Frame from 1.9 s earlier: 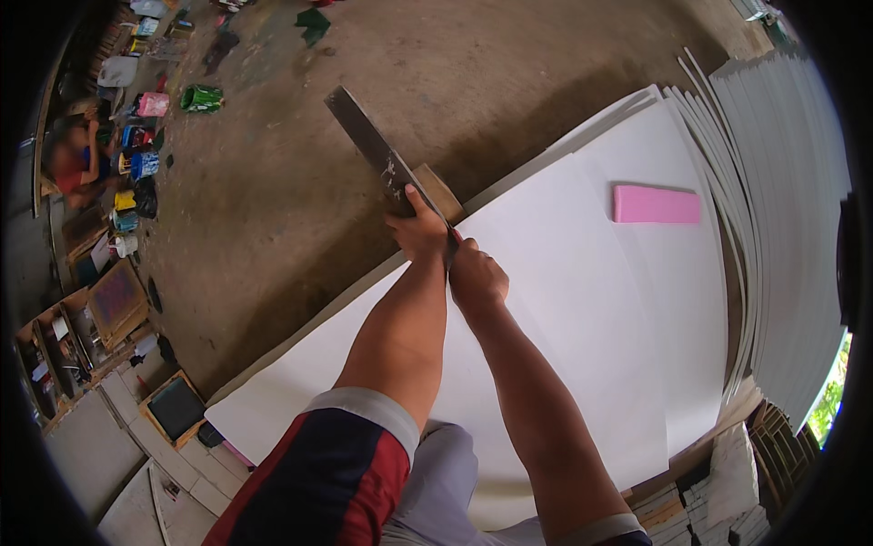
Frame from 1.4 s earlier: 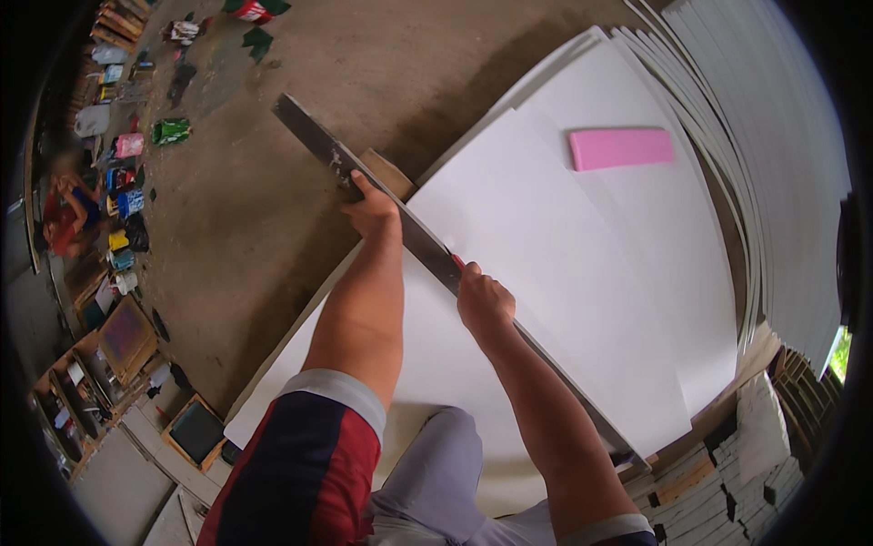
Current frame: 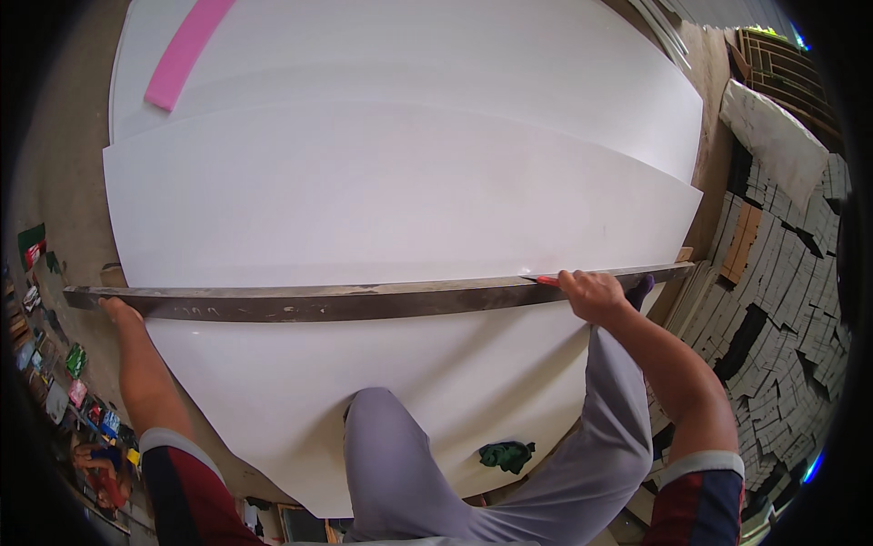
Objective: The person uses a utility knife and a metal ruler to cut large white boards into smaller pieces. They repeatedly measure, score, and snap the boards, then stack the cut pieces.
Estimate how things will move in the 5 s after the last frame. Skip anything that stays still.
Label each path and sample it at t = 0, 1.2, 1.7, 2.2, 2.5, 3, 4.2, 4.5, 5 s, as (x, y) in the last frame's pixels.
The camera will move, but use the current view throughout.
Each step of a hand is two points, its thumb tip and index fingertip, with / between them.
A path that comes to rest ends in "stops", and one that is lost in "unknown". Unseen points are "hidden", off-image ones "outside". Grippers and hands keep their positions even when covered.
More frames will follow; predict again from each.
long metal ruler: (348, 303) (450, 291) (459, 294) (463, 295) (469, 297) (470, 298) (433, 286) (428, 288) (426, 293)
red utility knife: (546, 281) (549, 276) (563, 277) (615, 273) (625, 272) (655, 270) (627, 244) (534, 251) (511, 254)
left hand: (100, 296)/(115, 293) (401, 247)/(361, 217) (393, 249)/(355, 222) (382, 250)/(345, 223) (371, 253)/(338, 225) (355, 253)/(323, 225) (404, 239)/(367, 211) (420, 238)/(388, 207) (423, 244)/(394, 212)
right hand: (572, 286)/(572, 283) (572, 287)/(572, 282) (587, 286)/(585, 278) (634, 280)/(634, 277) (643, 279)/(642, 275) (670, 276)/(669, 273) (634, 249)/(638, 251) (544, 259)/(548, 257) (522, 260)/(524, 257)

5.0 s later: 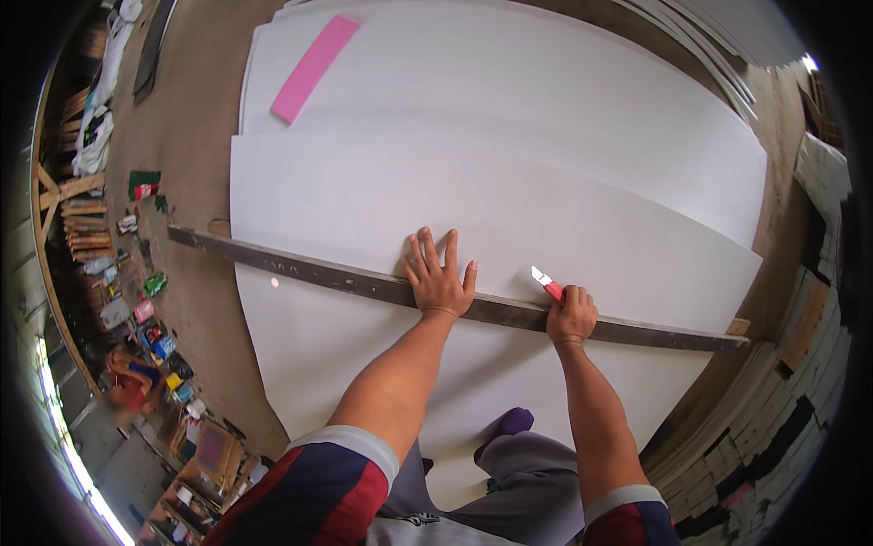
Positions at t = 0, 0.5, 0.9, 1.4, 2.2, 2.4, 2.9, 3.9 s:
long metal ruler: (471, 306) (478, 304) (481, 292) (395, 326) (441, 291) stops
red utility knife: (552, 288) (553, 286) (563, 272) (529, 311) (282, 234) (254, 229) (247, 236) (418, 267)
left hand: (471, 260)/(452, 229) (472, 260)/(453, 228) (475, 251)/(452, 220) (438, 307)/(403, 284) (260, 223)/(243, 225) (259, 230)/(246, 231) (259, 241)/(250, 239) (319, 236)/(305, 242)
right hand: (563, 296)/(564, 293) (561, 296)/(564, 292) (569, 284)/(572, 283) (527, 318)/(535, 315) (296, 241)/(287, 228) (271, 234)/(258, 222) (271, 239)/(251, 230) (445, 280)/(422, 264)

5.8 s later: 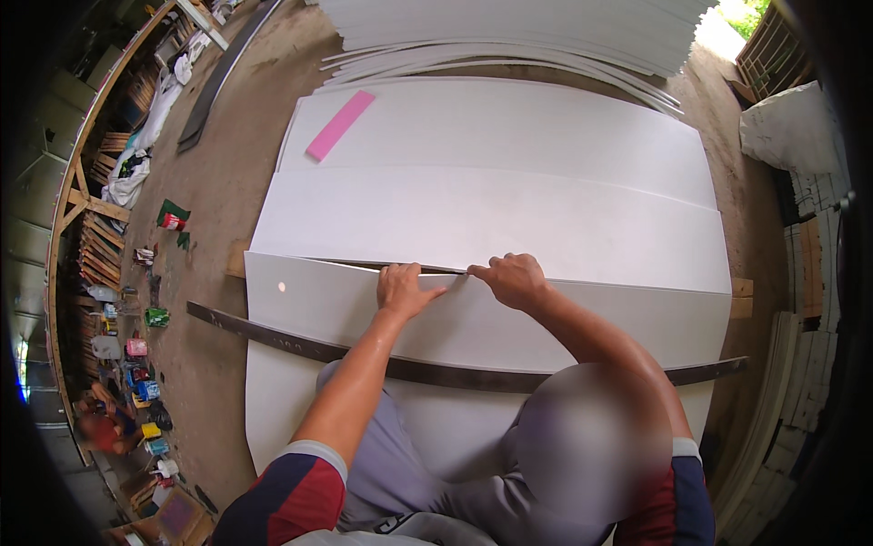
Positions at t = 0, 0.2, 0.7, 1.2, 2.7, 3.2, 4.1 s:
red utility knife: (471, 273) (518, 279) (629, 281) (629, 279) (732, 292) (735, 291) (613, 296)
large white board: (457, 437) (457, 437) (457, 437) (457, 437) (570, 452) (562, 443) (480, 410)
left hand: (445, 290)/(417, 279) (438, 295)/(409, 285) (516, 304)/(483, 286) (576, 310)/(547, 304) (566, 316)/(544, 305) (568, 314)/(544, 304) (523, 301)/(516, 275)
right hand: (496, 276)/(478, 272) (533, 281)/(528, 281) (635, 286)/(622, 284) (633, 288)/(620, 285) (732, 299)/(722, 296) (738, 297)/(734, 297) (611, 312)/(615, 301)

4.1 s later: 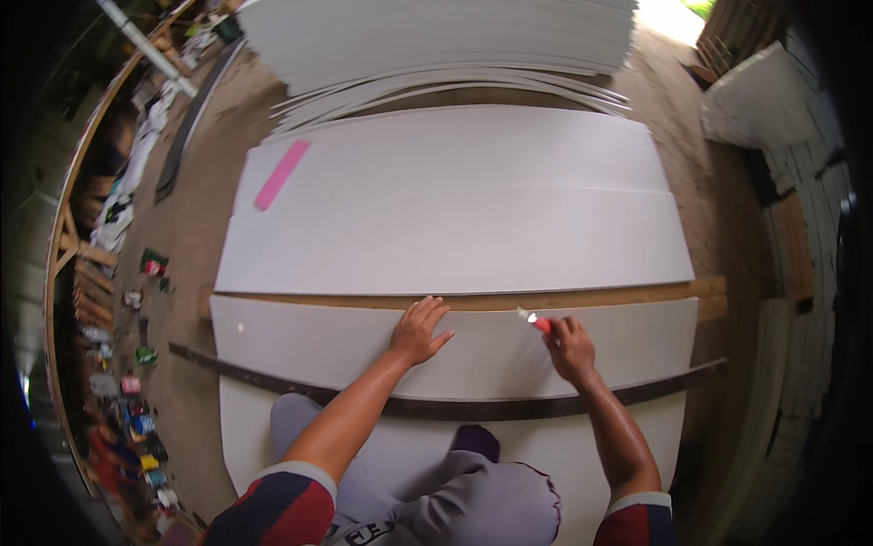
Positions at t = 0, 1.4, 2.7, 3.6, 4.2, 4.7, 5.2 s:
red utility knife: (539, 322) (431, 382) stops
long white board strip: (457, 243) (438, 240) (443, 167) outside outside outside outside
left hand: (451, 332)/(443, 307) (313, 269)/(312, 258) (272, 149)/(289, 133) outside outside outside outside
right hand: (547, 336)/(550, 324) (522, 274)/(523, 262) (594, 214)/(580, 195) outside outside outside outside

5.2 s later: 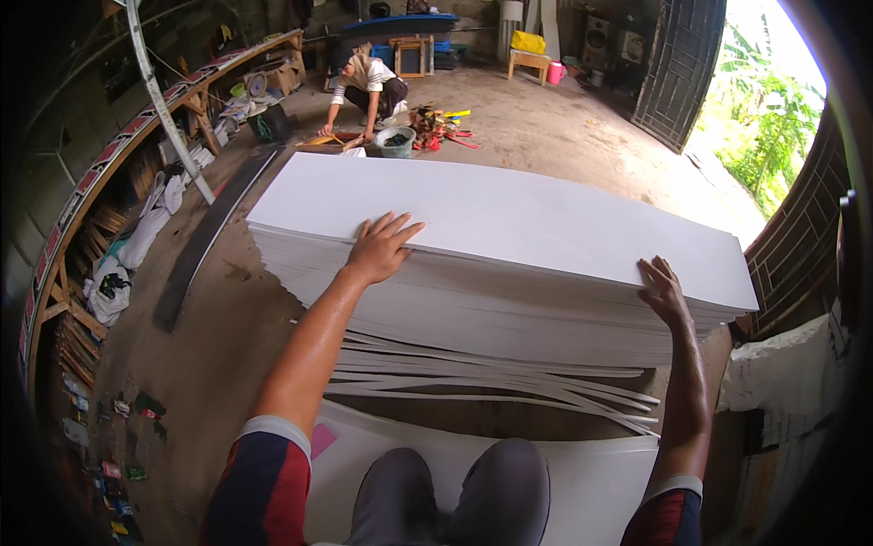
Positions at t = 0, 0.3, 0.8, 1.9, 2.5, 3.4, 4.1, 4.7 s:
long white board strip: (511, 216) (523, 215) (523, 218) (281, 222) stops
left hand: (407, 252)/(421, 225) (409, 254)/(418, 225) (420, 258)/(417, 231) (557, 519)/(586, 523) outside outside outside outside
right hand: (642, 284)/(644, 262) (636, 283)/(642, 256) (636, 289)/(643, 258) outside outside outside outside outside

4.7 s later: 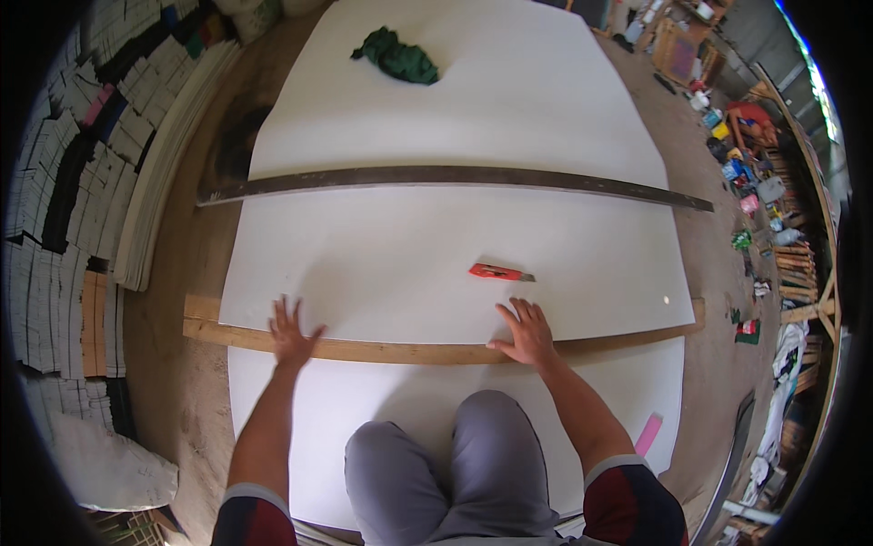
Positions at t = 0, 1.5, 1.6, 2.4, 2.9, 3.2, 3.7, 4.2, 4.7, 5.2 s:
long metal ruler: (461, 175) (461, 175) (461, 175) (461, 175) (461, 175) (461, 175) (461, 175) (469, 257) (457, 222) (457, 222)
large white board: (457, 157) (497, 170) (496, 167) (488, 169) (504, 207) (506, 206) (462, 224) (462, 224) (462, 224) (447, 233)
left hand: (321, 329)/(294, 299) (412, 383)/(413, 348) (421, 384)/(416, 348) (405, 372)/(415, 339) (400, 406)/(406, 380) (402, 409)/(410, 381) (436, 407)/(414, 360) (445, 424)/(422, 366) (446, 421)/(425, 362) (424, 407)/(426, 376)
right hand: (491, 337)/(497, 300) (555, 366)/(553, 343) (556, 366)/(553, 342) (549, 363)/(548, 339) (538, 404)/(537, 382) (542, 403)/(541, 379) (544, 391)/(558, 370) (501, 278)/(502, 248) (530, 274)/(536, 250) (546, 412)/(547, 382)

